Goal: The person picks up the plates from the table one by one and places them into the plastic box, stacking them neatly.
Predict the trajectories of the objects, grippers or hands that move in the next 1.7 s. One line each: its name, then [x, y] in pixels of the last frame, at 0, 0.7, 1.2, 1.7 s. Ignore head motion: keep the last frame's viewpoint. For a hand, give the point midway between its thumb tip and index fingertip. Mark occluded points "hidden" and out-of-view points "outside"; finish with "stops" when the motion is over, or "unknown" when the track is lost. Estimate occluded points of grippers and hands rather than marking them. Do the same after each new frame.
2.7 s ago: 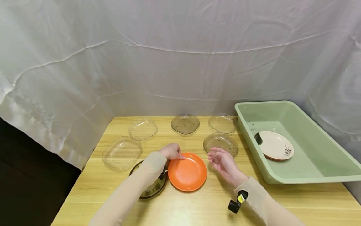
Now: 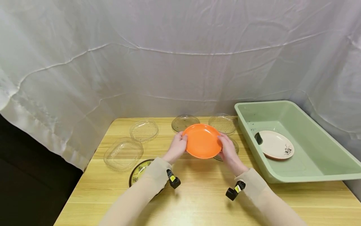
orange plate: [202, 141] [207, 144] [209, 145] [212, 144]
left hand: [190, 134] [196, 137] [198, 140] [197, 136]
right hand: [218, 134] [219, 137] [221, 139] [225, 140]

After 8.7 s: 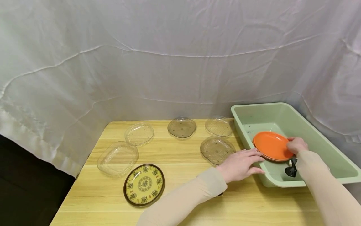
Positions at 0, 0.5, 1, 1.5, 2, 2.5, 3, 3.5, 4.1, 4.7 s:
yellow patterned plate with brown rim: [144, 184] [144, 184] [144, 184] [144, 184] [144, 184] [144, 184] [144, 184] [145, 185] [156, 181] [163, 176]
left hand: [266, 166] [264, 164] [233, 149] [191, 141] [163, 150] [154, 157] [156, 162] [154, 167] [158, 165] [162, 164]

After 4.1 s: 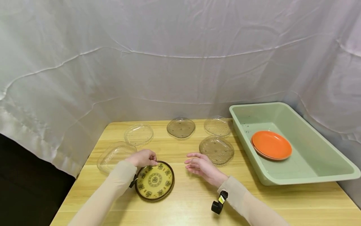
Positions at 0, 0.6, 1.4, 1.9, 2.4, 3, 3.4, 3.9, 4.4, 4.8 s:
yellow patterned plate with brown rim: [155, 180] [162, 175] [168, 171] [172, 167] [179, 158] [192, 150] [197, 150] [199, 150] stops
left hand: [157, 164] [161, 163] [163, 161] [168, 155] [173, 149] [183, 141] [187, 140] [188, 141] stops
right hand: [189, 159] [191, 158] [195, 155] [202, 153] [206, 148] [211, 141] [213, 140] [213, 140] [212, 142] [212, 143]

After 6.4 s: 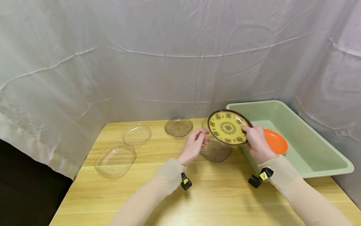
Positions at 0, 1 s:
left hand: [208, 133] [249, 145]

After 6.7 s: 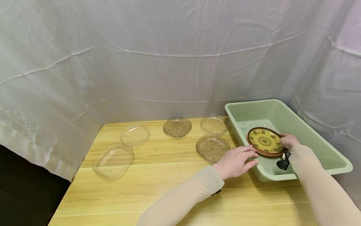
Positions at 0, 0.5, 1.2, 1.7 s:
left hand: [260, 160] [259, 159] [218, 137] unknown

